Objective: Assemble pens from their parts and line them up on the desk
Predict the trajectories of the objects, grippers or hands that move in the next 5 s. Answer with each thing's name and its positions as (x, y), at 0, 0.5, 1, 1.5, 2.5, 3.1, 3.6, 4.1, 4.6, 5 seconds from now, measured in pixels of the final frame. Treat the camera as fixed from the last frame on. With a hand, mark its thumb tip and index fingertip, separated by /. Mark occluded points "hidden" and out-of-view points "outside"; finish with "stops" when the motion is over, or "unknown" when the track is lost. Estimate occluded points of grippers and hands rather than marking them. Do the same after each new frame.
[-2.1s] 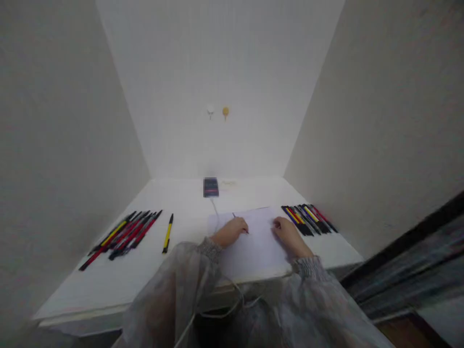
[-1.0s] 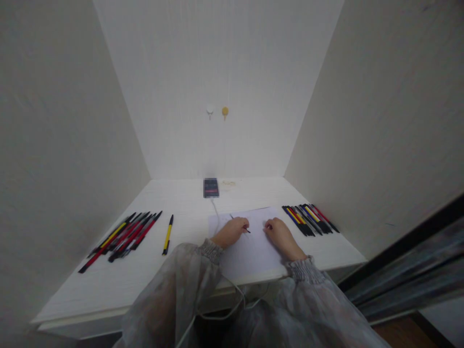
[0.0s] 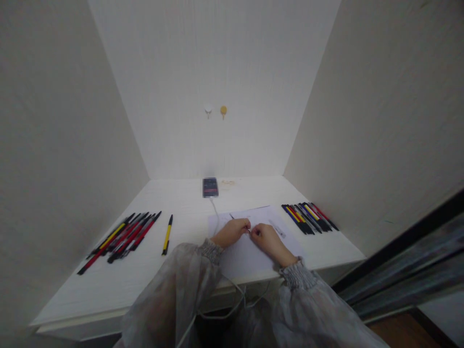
black pen refill: (240, 222) (235, 228) (229, 234) (230, 235) (232, 229) (251, 230) stops
left hand: (248, 231)/(251, 230) (241, 224)/(241, 222) (230, 218)/(226, 218) (228, 217)/(225, 219) (220, 212)/(220, 212) (227, 217)/(227, 218) (232, 220)/(230, 220) (242, 234)/(241, 223) (235, 221)/(233, 217) (226, 224)/(219, 226)
right hand: (254, 233)/(252, 236) (268, 229)/(269, 229) (275, 228)/(276, 231) (263, 231)/(263, 233) (238, 233)/(238, 232) (256, 235)/(257, 235) (256, 235)/(257, 234) (252, 234)/(252, 234) (272, 224)/(271, 227) (270, 230)/(270, 232)

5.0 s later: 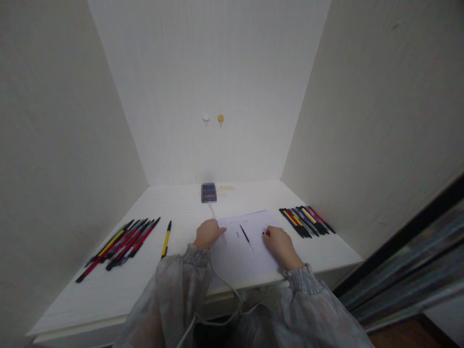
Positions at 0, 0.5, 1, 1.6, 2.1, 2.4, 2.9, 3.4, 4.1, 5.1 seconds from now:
black pen refill: (246, 237) (246, 237) (246, 237) (246, 237) (245, 234) (246, 234) (247, 226) (240, 231) (240, 230) (243, 223)
small pen spring: (238, 234) (238, 234) (238, 234) (238, 234) hidden hidden hidden (235, 218) (237, 218) hidden
left hand: (224, 229)/(217, 231) (226, 230)/(220, 231) (226, 230)/(220, 232) (233, 220)/(228, 223) (243, 236)/(236, 234) (240, 235)/(238, 236) (235, 218)/(238, 217) (232, 211)/(233, 211) (235, 213)/(236, 214) (230, 217)/(223, 225)
right hand: (267, 235)/(267, 236) (275, 230)/(275, 232) (271, 231)/(272, 233) (252, 227)/(253, 232) (247, 236)/(249, 236) (247, 237)/(249, 235) (248, 229)/(248, 232) (241, 234)/(242, 235) (242, 233)/(243, 234) (243, 227)/(243, 228)

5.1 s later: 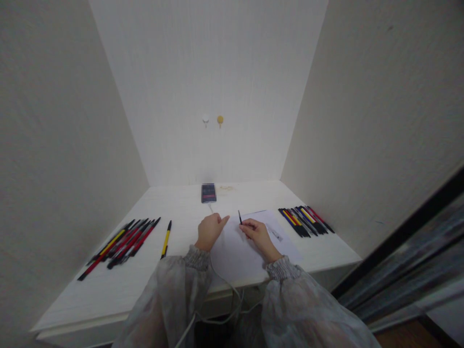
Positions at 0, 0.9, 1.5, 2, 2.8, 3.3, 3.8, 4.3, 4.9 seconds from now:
clear pen barrel tube: hidden (222, 210) (226, 213) (227, 214) (228, 213) (235, 219) hidden hidden hidden
left hand: (228, 216)/(222, 224) (217, 205)/(221, 209) (221, 206)/(224, 210) (225, 207)/(227, 210) (227, 211)/(226, 212) (236, 221)/(235, 219) (247, 238)/(246, 231) (244, 225)/(246, 227) (239, 219)/(243, 221)
right hand: (241, 227)/(241, 227) (240, 228)/(240, 229) (238, 233)/(237, 233) (240, 229)/(239, 230) (247, 223)/(244, 218) (253, 217)/(255, 214) (248, 221)/(250, 212) (248, 221)/(250, 210) (272, 229)/(270, 231)

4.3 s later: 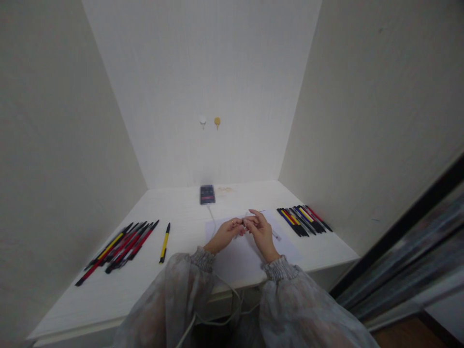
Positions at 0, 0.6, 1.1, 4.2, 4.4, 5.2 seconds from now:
black pen refill: (242, 222) (236, 217) (232, 222) (233, 225) stops
right hand: (248, 222)/(250, 211) (271, 229)/(270, 231) (269, 230)/(271, 233) unknown

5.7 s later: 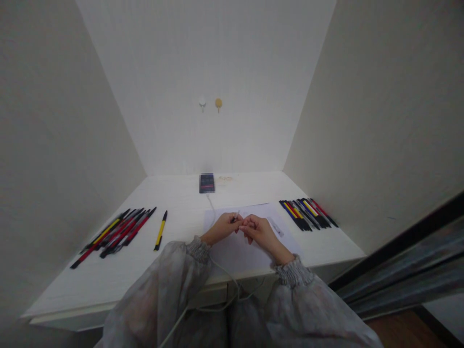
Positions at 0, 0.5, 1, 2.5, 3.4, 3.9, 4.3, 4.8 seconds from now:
black pen refill: (234, 218) (237, 222) (233, 223) (233, 223) (232, 216) (225, 211) (222, 209) (221, 209)
small black pen clicker: (262, 227) (262, 227) (262, 227) hidden hidden (238, 214) (237, 210) (240, 209)
left hand: (245, 222)/(244, 227) (245, 220)/(243, 229) (246, 227)/(242, 232) (248, 231)/(243, 231) (245, 219)/(243, 221) (238, 210)/(239, 216) (235, 207)/(237, 209) (238, 211)/(238, 209)
right hand: (241, 227)/(244, 228) (249, 222)/(247, 225) (255, 260)/(260, 260) (261, 226)/(263, 226) (247, 222)/(247, 225) (241, 215)/(242, 210) (244, 212)/(243, 208) (247, 210)/(248, 208)

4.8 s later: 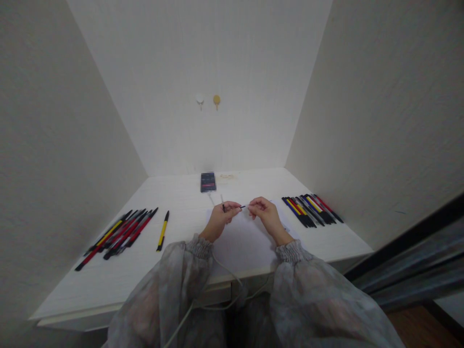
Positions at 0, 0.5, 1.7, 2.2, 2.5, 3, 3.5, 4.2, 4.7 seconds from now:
clear pen barrel with clip: (281, 225) (281, 225) (281, 225) (281, 225) (272, 222) (258, 216) (244, 211) (239, 211) (238, 213)
left hand: (241, 209)/(240, 207) (241, 211)/(239, 210) (242, 210)/(239, 209) (242, 211)/(241, 215) (242, 211)/(241, 215) (242, 212)/(241, 211) (240, 210)/(239, 209) (238, 209)/(238, 203) (233, 203)/(236, 203)
right hand: (249, 208)/(251, 206) (247, 210)/(246, 207) (242, 212)/(241, 211) (241, 214)/(239, 214) (247, 213)/(247, 204) (273, 220)/(274, 220) (249, 216)/(247, 216) (238, 213)/(238, 213) (237, 214)/(237, 212)

